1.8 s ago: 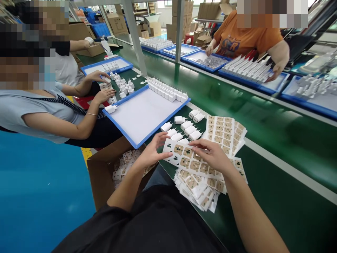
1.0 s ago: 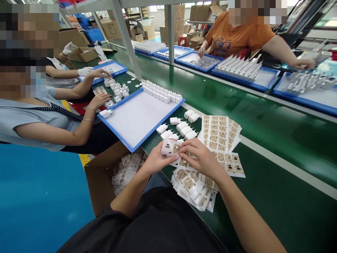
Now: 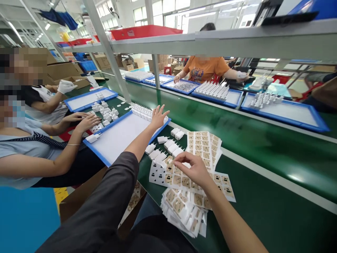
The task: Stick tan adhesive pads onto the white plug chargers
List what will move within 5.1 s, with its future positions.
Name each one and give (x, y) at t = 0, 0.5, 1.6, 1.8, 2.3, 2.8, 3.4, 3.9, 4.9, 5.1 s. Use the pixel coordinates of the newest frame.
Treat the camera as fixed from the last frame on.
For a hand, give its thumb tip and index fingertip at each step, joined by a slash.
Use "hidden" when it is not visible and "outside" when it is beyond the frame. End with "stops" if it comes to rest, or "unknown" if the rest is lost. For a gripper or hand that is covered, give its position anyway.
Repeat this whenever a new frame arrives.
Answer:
white plug charger: hidden (167, 123) (162, 167) (162, 168) (161, 170) (159, 173) (162, 171) (163, 171) (102, 169) (83, 181)
tan adhesive pad: (170, 162) (171, 161) (166, 172) (165, 171) (165, 172) (165, 173) (165, 172) (166, 174) (139, 188) hidden
left hand: (164, 121)/(168, 113) (166, 128)/(163, 123) (163, 177)/(162, 161) (164, 178)/(162, 164) (164, 178)/(162, 165) (165, 177)/(164, 167) (165, 177)/(158, 168) (168, 178)/(160, 172) (103, 171)/(98, 164) (84, 183)/(76, 177)
right hand: (175, 162)/(175, 162) (178, 157)/(174, 160) (168, 168)/(167, 168) (168, 168)/(168, 168) (168, 168)/(167, 168) (166, 169)/(166, 170) (164, 171)/(162, 164) (168, 168)/(164, 165) (139, 181)/(135, 183) (118, 187)/(109, 190)

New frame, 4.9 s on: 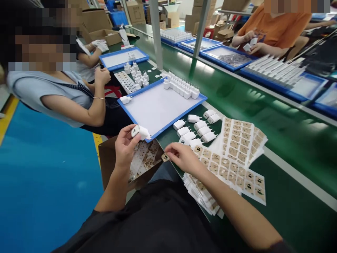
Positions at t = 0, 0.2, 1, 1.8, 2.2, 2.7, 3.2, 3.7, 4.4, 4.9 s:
sheet of tan adhesive pads: (217, 165) (217, 165) (217, 165) (217, 165) (217, 165) (213, 169) (215, 171) (241, 182) stops
white plug charger: (140, 132) (125, 137) (151, 127) (152, 129) stops
tan adhesive pad: hidden hidden hidden hidden (203, 154) (203, 154) (202, 156) (214, 150) (217, 145) (228, 151)
left hand: (140, 134)/(135, 126) (125, 139)/(118, 132) (151, 131)/(146, 126) (155, 133)/(150, 125) (199, 156)/(196, 137) (202, 159)/(201, 155) (199, 165)/(198, 152) (198, 153)/(199, 137) (191, 98)/(194, 94) (209, 139)/(205, 126)
right hand: (169, 152)/(165, 153) (147, 151)/(139, 150) (202, 146)/(198, 142) (210, 150)/(205, 146) (213, 151)/(207, 147) (208, 163)/(202, 156) (208, 161)/(205, 163) (223, 148)/(218, 149) (223, 149)/(220, 142) (238, 153)/(230, 150)

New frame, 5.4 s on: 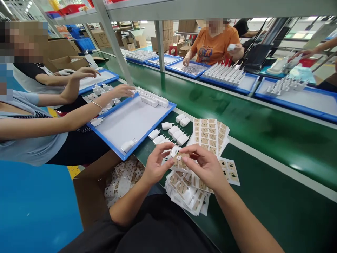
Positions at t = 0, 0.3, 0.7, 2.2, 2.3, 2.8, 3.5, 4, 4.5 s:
white plug charger: (175, 153) (175, 156) (176, 157) (177, 156) (178, 158) (174, 155) (169, 152) (167, 154) (168, 159)
left hand: (174, 161)/(172, 146) (175, 163)/(175, 148) (175, 164)/(176, 149) (180, 164)/(177, 161) (180, 165)/(175, 160) (176, 162)/(169, 151) (172, 160)/(162, 151) (172, 162)/(160, 153) (172, 167)/(160, 158)
right hand: (183, 157)/(180, 153) (184, 155)/(182, 152) (183, 156)/(180, 152) (182, 155)/(180, 153) (183, 155)/(179, 152) (177, 168)/(174, 170) (185, 161)/(176, 153) (180, 166)/(172, 157) (187, 167)/(178, 162)

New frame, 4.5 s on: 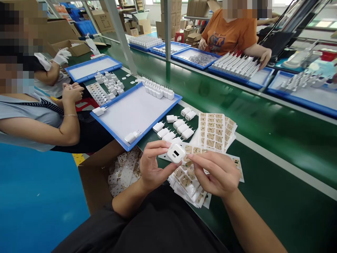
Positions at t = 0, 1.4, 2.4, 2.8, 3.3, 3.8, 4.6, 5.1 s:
white plug charger: (176, 153) (172, 154) (149, 140) (124, 129) (125, 133) (123, 135) stops
tan adhesive pad: (187, 158) (186, 149) (131, 143) (107, 163) (115, 159) (115, 161) hidden hidden
left hand: (179, 161)/(168, 151) (175, 162)/(168, 144) (131, 153)/(134, 146) (108, 161)/(111, 162) (114, 159)/(116, 160) (115, 160)/(117, 162) (128, 158)/(127, 157) unknown
right hand: (195, 162)/(187, 157) (192, 149)/(188, 143) (149, 147)/(147, 136) (130, 128)/(121, 128) (136, 137)/(120, 131) (132, 142)/(119, 134) (159, 126)/(154, 118) (165, 93)/(168, 86)

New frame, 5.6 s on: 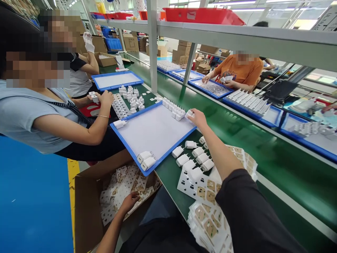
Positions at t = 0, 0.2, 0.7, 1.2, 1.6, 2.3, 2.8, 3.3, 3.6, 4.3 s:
sheet of tan adhesive pads: (205, 190) (205, 190) (205, 190) (209, 195) (210, 205) (219, 195) (221, 200) (221, 203) (231, 207) (241, 211)
white plug charger: (190, 115) (176, 125) (183, 144) (176, 186) (184, 220) (201, 212) (202, 208) (204, 211) (196, 200) (206, 211)
tan adhesive pad: hidden hidden hidden hidden hidden (210, 188) (211, 192) (211, 192) (218, 193) (222, 222)
left hand: (144, 196)/(142, 197) (150, 193)/(148, 194) (173, 205)/(178, 208) (182, 188)/(179, 179) (191, 227)/(190, 207) (208, 225)/(204, 202) (205, 218)/(206, 200) (210, 229)/(210, 204) (204, 211)/(200, 193) (214, 223)/(212, 204)
right hand: (188, 117)/(189, 111) (177, 131)/(173, 123) (182, 150)/(177, 137) (209, 197)/(200, 191) (209, 185)/(204, 180) (225, 184)/(219, 174) (217, 207)/(214, 201) (219, 195)/(217, 197) (229, 197)/(224, 194) (234, 223)/(228, 213)

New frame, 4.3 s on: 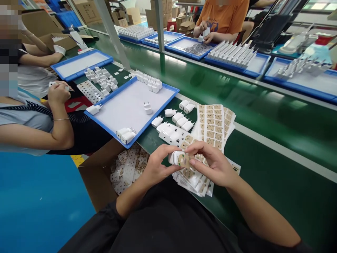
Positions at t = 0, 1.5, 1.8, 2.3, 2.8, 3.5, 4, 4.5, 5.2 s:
white plug charger: (176, 158) (177, 157) (178, 160) (178, 160) (178, 159) (178, 160) (179, 160) (179, 163) (184, 155)
tan adhesive pad: (184, 160) (195, 164) (185, 161) (184, 161) (185, 161) (185, 160) (183, 160) (183, 164) (185, 158)
left hand: (183, 165)/(181, 152) (183, 163)/(180, 151) (185, 169)/(184, 154) (185, 169)/(184, 154) (186, 167)/(184, 153) (187, 169)/(184, 154) (187, 170)/(184, 154) (187, 169)/(186, 155) (187, 155)/(185, 152)
right hand: (192, 158)/(186, 152) (200, 163)/(198, 148) (190, 157)/(186, 142) (190, 160)/(186, 144) (191, 161)/(188, 147) (191, 158)/(188, 141) (189, 159)/(187, 142) (184, 157)/(185, 146) (187, 151)/(186, 150)

